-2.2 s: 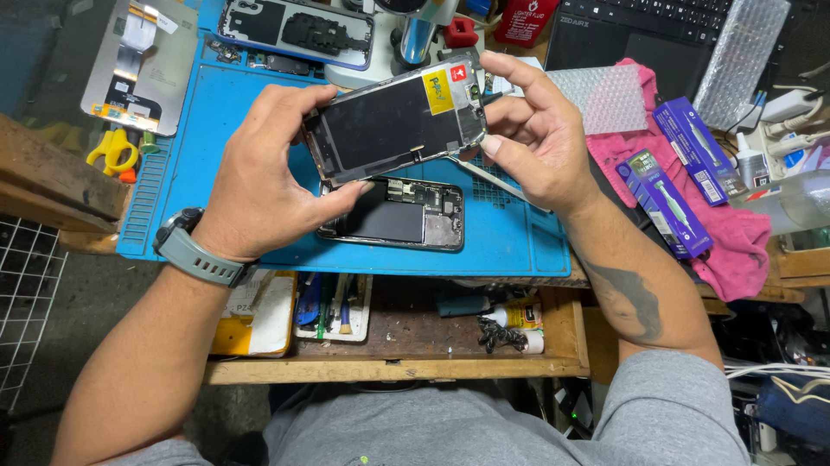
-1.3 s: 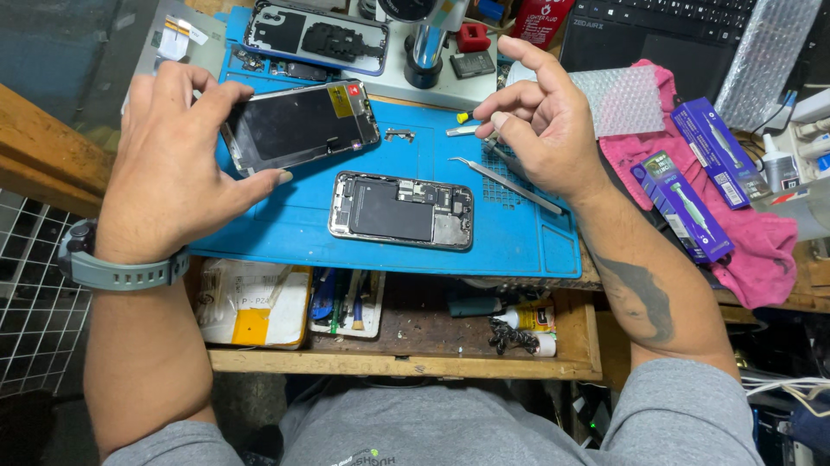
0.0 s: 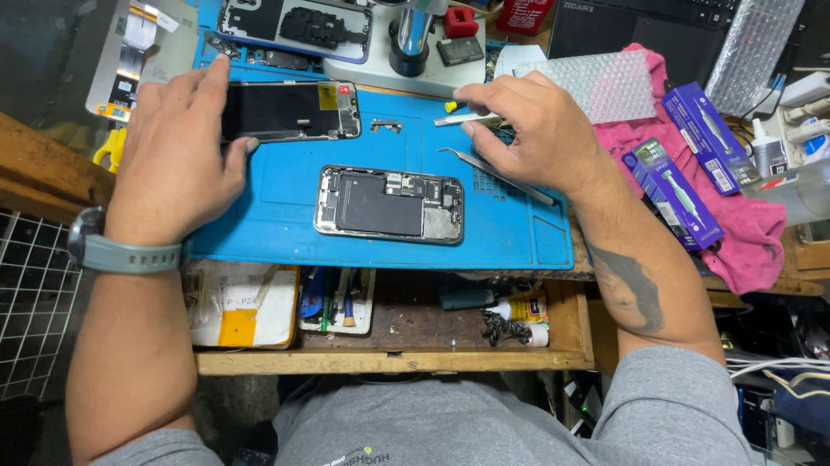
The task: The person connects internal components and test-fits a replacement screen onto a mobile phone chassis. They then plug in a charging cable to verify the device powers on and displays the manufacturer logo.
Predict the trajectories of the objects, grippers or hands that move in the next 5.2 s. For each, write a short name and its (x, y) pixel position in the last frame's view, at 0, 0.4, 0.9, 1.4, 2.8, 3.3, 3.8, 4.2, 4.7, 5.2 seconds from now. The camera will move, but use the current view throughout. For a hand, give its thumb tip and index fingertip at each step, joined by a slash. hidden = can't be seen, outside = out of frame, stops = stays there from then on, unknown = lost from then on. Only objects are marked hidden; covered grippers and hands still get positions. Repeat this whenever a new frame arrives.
open phone chassis with black battery: (389, 206) (389, 206) (414, 198) (403, 207) (401, 207) (413, 197) (409, 199) (408, 198) (458, 141) (595, 94)
left hand: (249, 146)/(220, 52) (403, 251)/(397, 158) (402, 242)/(393, 175) (396, 251)/(384, 178) (401, 245)/(381, 184) (398, 240)/(385, 160) (399, 237)/(381, 163) (399, 232)/(374, 169) (410, 234)/(369, 143) (410, 236)/(396, 148)
right hand: (469, 128)/(462, 98) (494, 186)/(467, 180) (490, 185)/(466, 176) (459, 177)/(458, 147) (428, 248)/(390, 155) (441, 232)/(414, 158) (435, 235)/(402, 160) (430, 236)/(401, 144) (485, 193)/(474, 92) (593, 136)/(605, 49)

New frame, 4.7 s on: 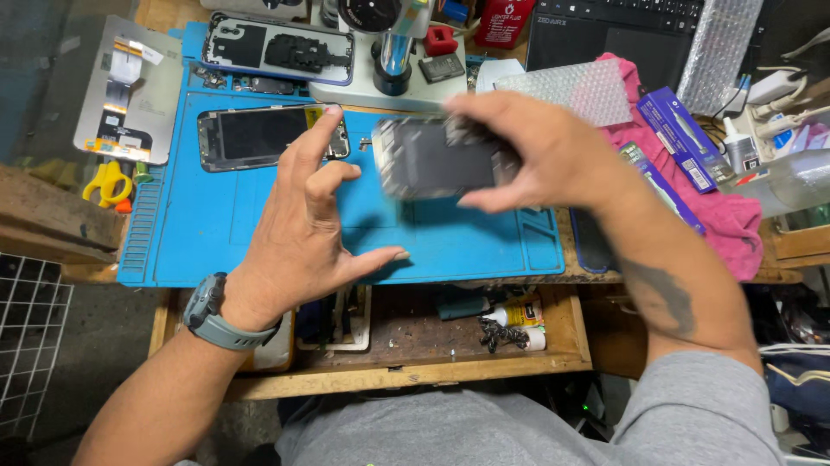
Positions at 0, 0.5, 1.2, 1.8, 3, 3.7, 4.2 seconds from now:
open phone chassis with black battery: (444, 157) (573, 103) (586, 93) (585, 109) stops
left hand: (401, 251)/(355, 165) (400, 253)/(382, 168) (403, 247)/(383, 164) (366, 187)/(353, 190) (351, 189)/(365, 163) (359, 186)/(355, 193) (394, 240)/(357, 207)
right hand: (473, 206)/(456, 109) (574, 143)/(580, 59) (590, 137)/(598, 57) (667, 175)/(717, 118) (661, 209)/(671, 205) (667, 209)/(680, 202) (636, 288)/(659, 265)

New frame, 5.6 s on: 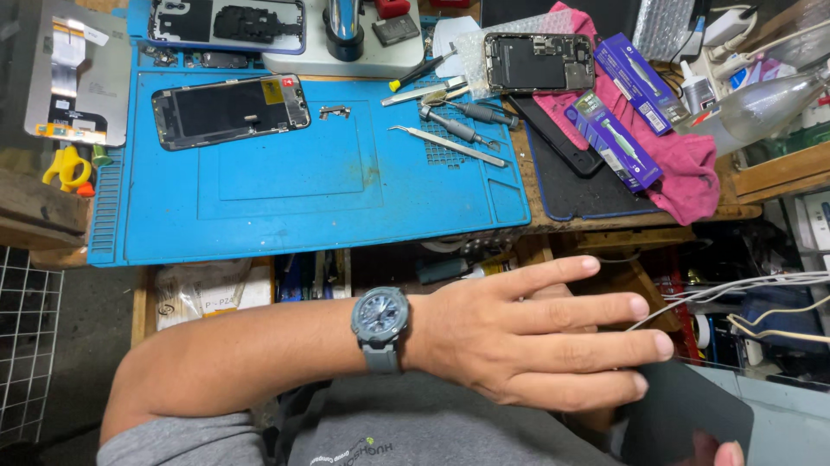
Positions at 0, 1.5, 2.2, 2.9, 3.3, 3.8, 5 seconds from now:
black smartphone with exposed white battery: (681, 421) (473, 238) (429, 197) (420, 141) (401, 192) (414, 202) (384, 212)
white charging cable: (668, 308) (588, 300) (549, 257) (548, 249) (544, 204) (552, 232) (633, 270)
left hand: (588, 377)/(630, 380) (429, 226)/(444, 217) (383, 182)/(401, 174) (297, 119)/(306, 53) (382, 216)/(388, 174) (381, 229)/(394, 210) (351, 242)/(343, 226)
right hand: (621, 369)/(642, 333) (550, 388)/(532, 341) (462, 165)/(435, 162) (464, 160)/(453, 130) (436, 206)/(421, 183) (451, 212)/(441, 193) (460, 221)/(461, 191)

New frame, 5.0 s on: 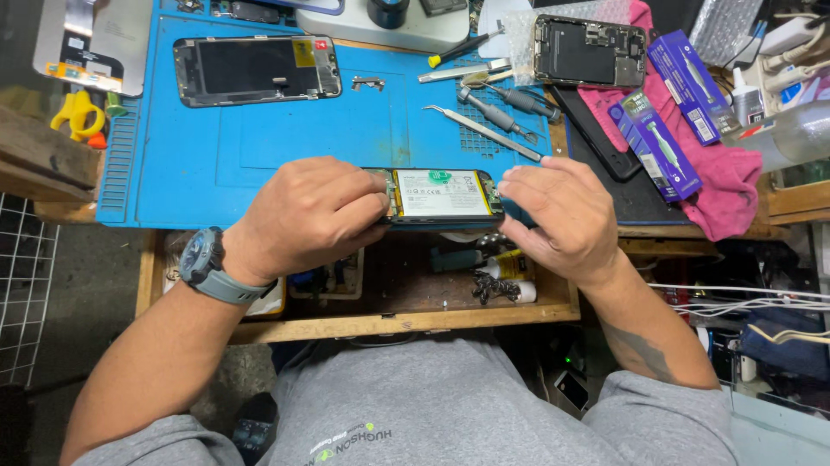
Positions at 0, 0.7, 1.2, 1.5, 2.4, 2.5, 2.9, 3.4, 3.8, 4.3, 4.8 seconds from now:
black smartphone with exposed white battery: (421, 197) (424, 197) (427, 195) (428, 192) (408, 166) stops
white charging cable: (681, 287) (689, 290) (689, 291) (700, 293) (564, 245) stops
left hand: (381, 224)/(376, 207) (382, 223)/(375, 208) (380, 217)/(377, 201) (377, 210)/(378, 195) (379, 177)/(363, 161) (379, 177)/(364, 160) (381, 175)/(365, 159) stops
right hand: (496, 212)/(506, 182) (501, 217)/(496, 201) (493, 212)/(501, 196) (496, 213)/(502, 193) (430, 158)/(423, 154) (429, 158)/(422, 153) stops

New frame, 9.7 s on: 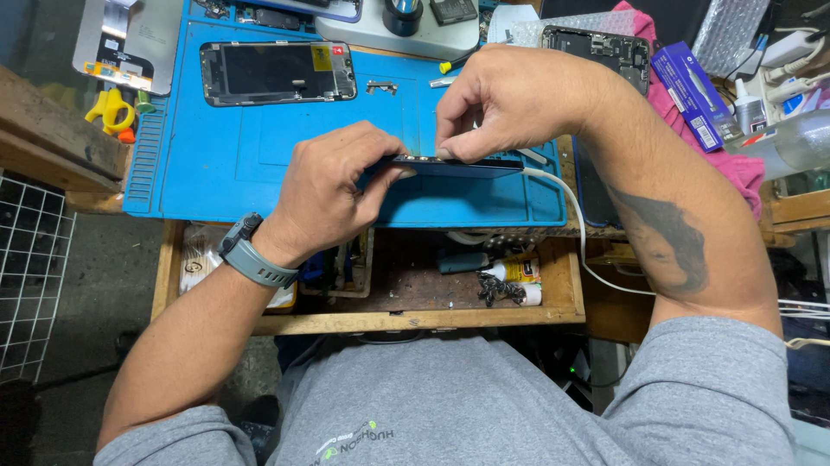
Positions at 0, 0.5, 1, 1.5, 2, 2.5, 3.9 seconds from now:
black smartphone with exposed white battery: (434, 166) (434, 165) (434, 166) (434, 167) (434, 165) (431, 164) (421, 50)
white charging cable: (582, 245) (582, 245) (583, 244) (583, 246) (583, 246) (582, 246) (484, 227)
left hand: (406, 171)/(400, 155) (407, 171)/(401, 155) (406, 172)/(400, 158) (405, 171)/(400, 157) (405, 171)/(399, 155) (405, 170)/(399, 154) (440, 117)/(485, 95)
right hand: (452, 156)/(445, 150) (451, 156)/(445, 150) (450, 156)/(444, 150) (451, 155)/(444, 150) (449, 155)/(443, 150) (460, 180)/(450, 140) (458, 160)/(446, 144)

